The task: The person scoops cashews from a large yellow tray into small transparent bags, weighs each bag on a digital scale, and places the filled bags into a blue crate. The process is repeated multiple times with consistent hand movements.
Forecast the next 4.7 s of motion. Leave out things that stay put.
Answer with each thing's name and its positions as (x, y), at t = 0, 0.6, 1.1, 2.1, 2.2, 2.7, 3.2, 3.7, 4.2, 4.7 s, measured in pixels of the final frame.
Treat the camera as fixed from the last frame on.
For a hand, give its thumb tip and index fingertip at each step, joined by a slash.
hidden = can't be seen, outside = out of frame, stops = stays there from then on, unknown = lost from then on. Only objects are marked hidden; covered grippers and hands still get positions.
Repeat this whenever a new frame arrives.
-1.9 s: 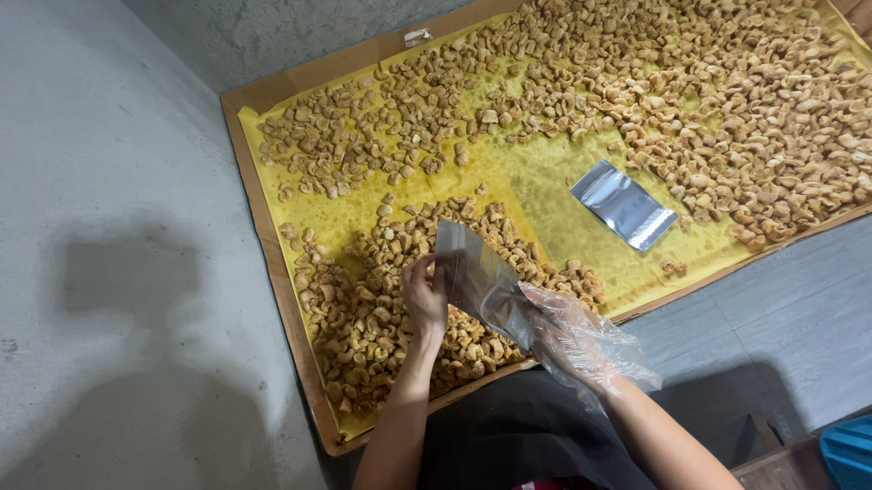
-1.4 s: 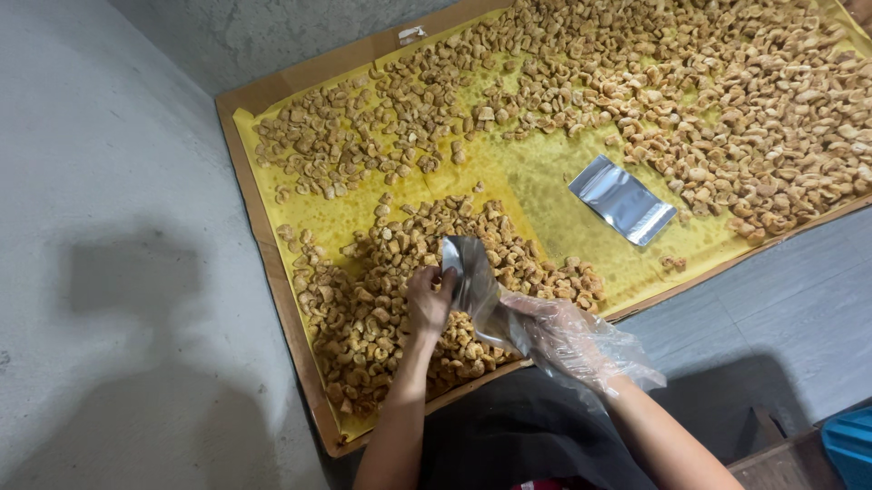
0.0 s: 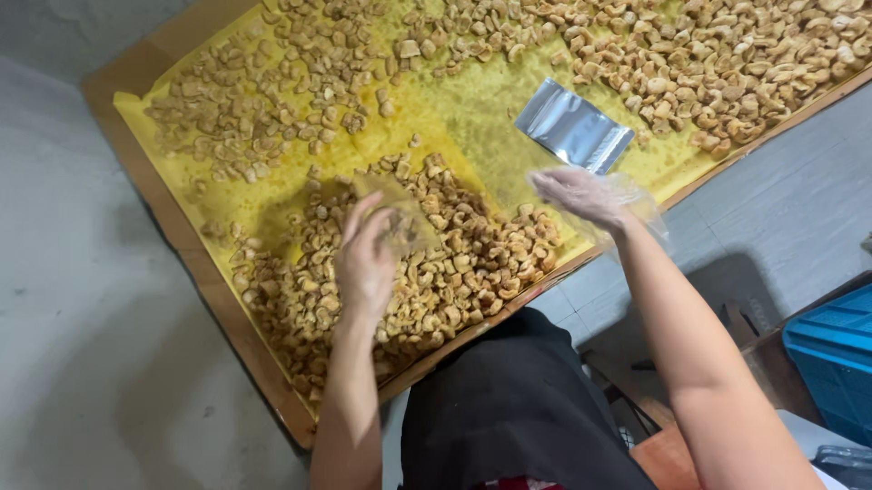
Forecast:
clear and silver zip pouch: (398, 218) (372, 263) (396, 285) (499, 241) (495, 237) (475, 244) (447, 260) (417, 263) (405, 283) (413, 277)
left hand: (387, 247)/(396, 218) (345, 297)/(345, 260) (396, 306)/(382, 270) (507, 257)/(469, 216) (507, 260)/(473, 218) (486, 261)/(458, 216) (432, 279)/(427, 247) (403, 298)/(392, 274) (388, 310)/(379, 284) (401, 315)/(392, 275)
right hand: (542, 177)/(535, 181) (496, 220)/(494, 244) (497, 199)/(460, 212) (576, 207)/(526, 191) (561, 207)/(516, 179) (507, 190)/(510, 175) (500, 104)/(506, 80) (430, 100)/(432, 101) (379, 208)/(375, 186) (550, 176)/(561, 185)

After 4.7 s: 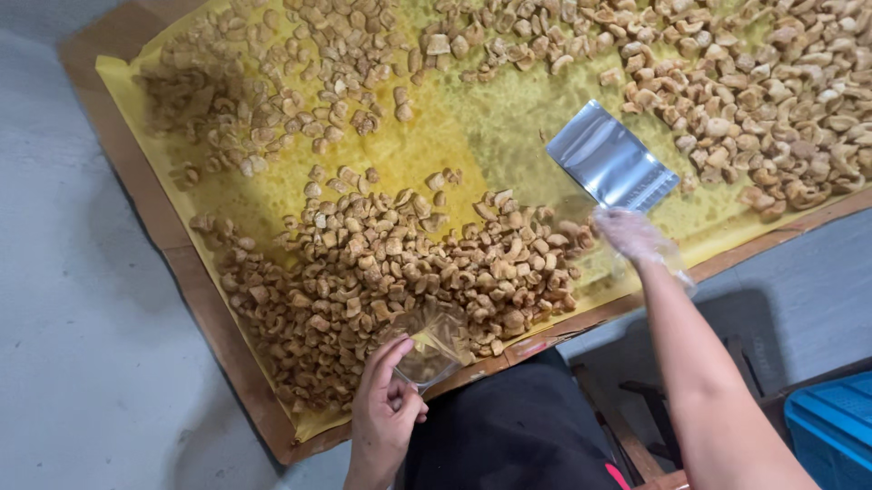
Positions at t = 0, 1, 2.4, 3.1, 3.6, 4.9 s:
clear and silver zip pouch: (431, 346) (487, 326) (474, 334) (481, 336) (546, 299) (544, 366)
left hand: (413, 390)/(408, 339) (485, 355)/(481, 299) (449, 358)/(452, 307) (473, 397)/(474, 332) (538, 338)/(524, 280) (526, 413)/(546, 344)
right hand: (590, 210)/(600, 219) (599, 260)/(562, 256) (581, 176)/(591, 173) (541, 253)/(543, 228) (600, 295)/(593, 279) (553, 260)/(571, 257)

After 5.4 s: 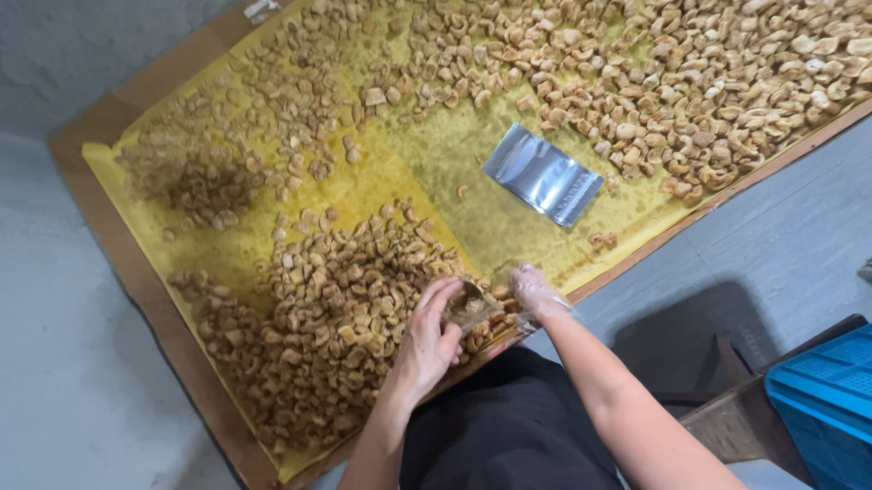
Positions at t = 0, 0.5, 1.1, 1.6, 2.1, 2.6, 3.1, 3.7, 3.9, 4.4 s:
clear and silver zip pouch: (470, 308) (467, 295) (449, 338) (585, 410) outside outside outside outside outside outside
left hand: (451, 322)/(459, 278) (457, 322)/(461, 279) (423, 344)/(449, 310) (561, 410)/(599, 395) outside outside outside outside outside outside
right hand: (509, 279)/(509, 276) (479, 313)/(481, 288) (531, 315)/(531, 299) (708, 466)/(719, 454) outside outside outside outside outside outside

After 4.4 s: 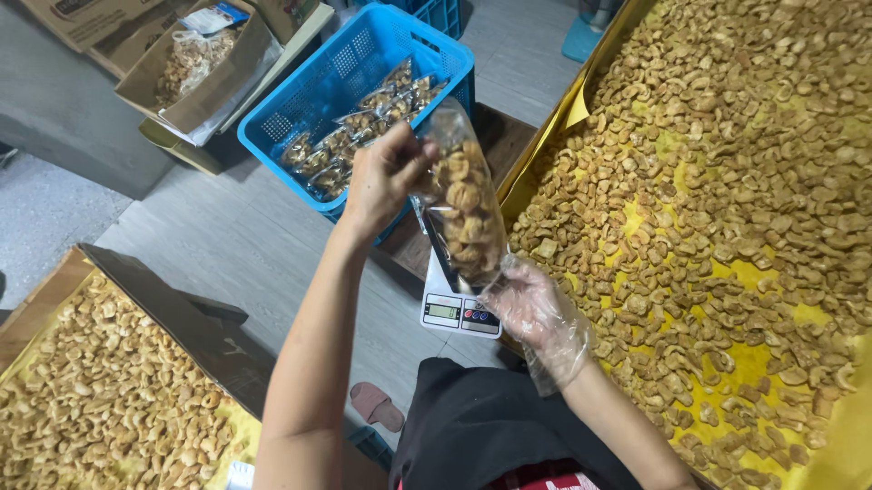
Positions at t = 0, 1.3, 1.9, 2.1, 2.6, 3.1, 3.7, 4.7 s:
clear and silver zip pouch: (463, 201) outside outside outside outside outside outside (413, 486)
left hand: (438, 145)/(423, 158) outside outside outside outside outside outside (340, 458)/(342, 448)
right hand: (510, 263)/(488, 240) (358, 461)/(354, 456) outside outside outside outside outside (360, 422)/(364, 429)

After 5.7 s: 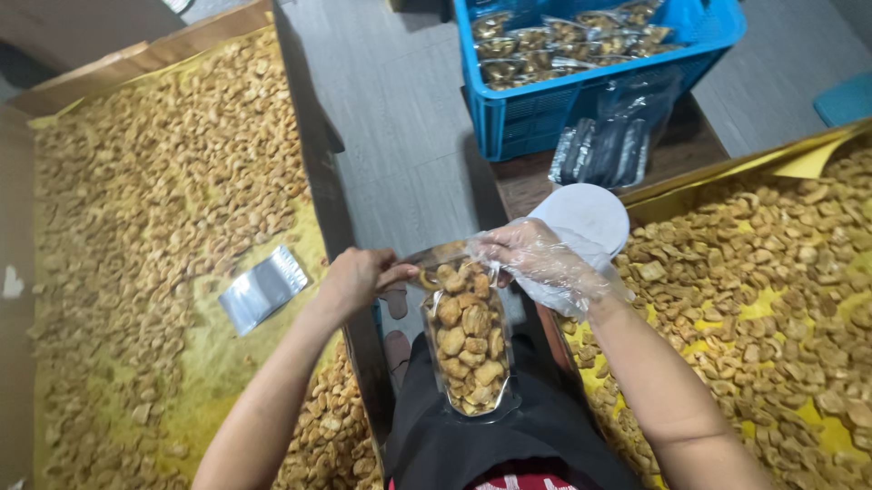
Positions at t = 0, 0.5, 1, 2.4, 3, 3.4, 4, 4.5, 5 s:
clear and silver zip pouch: (466, 329) (455, 91) outside hidden hidden hidden hidden hidden hidden
clear and silver zip pouch: (263, 289) (263, 289) (263, 289) (263, 289) (263, 289) (263, 289) (262, 337) (251, 354) (260, 364)
left hand: (414, 273)/(399, 259) (404, 67)/(443, 40) outside (410, 198)/(395, 159) (276, 318)/(271, 313) (289, 327)/(283, 325) (301, 326)/(306, 335) (282, 350)/(283, 346) (286, 388)/(289, 386)
right hand: (478, 253)/(467, 252) (580, 107)/(558, 104) (546, 177)/(544, 172) (403, 223)/(387, 197) (289, 270)/(287, 277) (283, 269)/(276, 284) (347, 273)/(346, 282) (349, 297)/(350, 300) (245, 386)/(254, 383)

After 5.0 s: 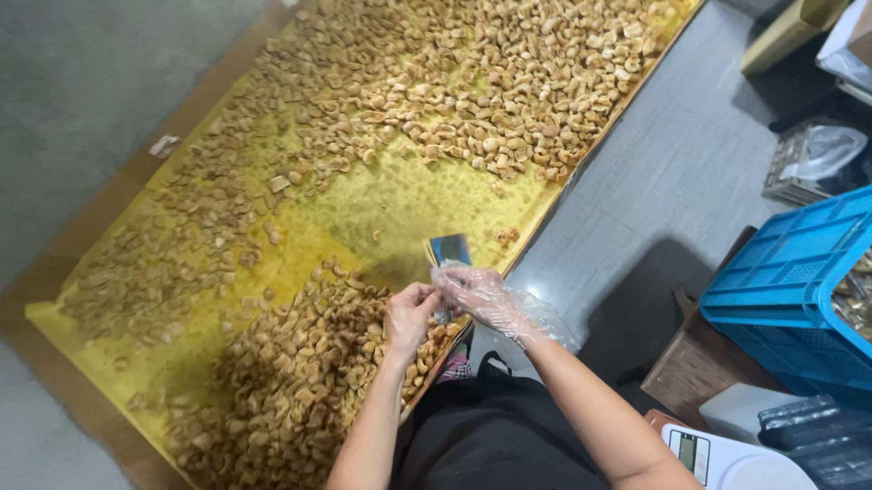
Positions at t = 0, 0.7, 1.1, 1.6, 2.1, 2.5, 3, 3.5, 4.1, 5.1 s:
clear and silver zip pouch: (448, 265) (435, 326) (386, 331) (302, 372) (282, 398) (285, 356) (297, 371) (297, 362) (288, 389) (289, 383)
left hand: (439, 294)/(441, 293) (456, 348)/(450, 349) (407, 355)/(401, 357) (313, 382)/(313, 372) (319, 383)/(318, 383) (321, 368)/(315, 358) (327, 373)/(325, 354) (315, 397)/(271, 375) (246, 431)/(238, 409) (253, 404)/(248, 395)
right hand: (439, 281)/(436, 277) (456, 331)/(450, 337) (397, 348)/(392, 348) (305, 386)/(307, 378) (303, 378)/(309, 384) (318, 371)/(324, 370) (315, 366)/(321, 371) (297, 365)/(297, 355) (318, 367)/(324, 374) (321, 381)/(320, 387)

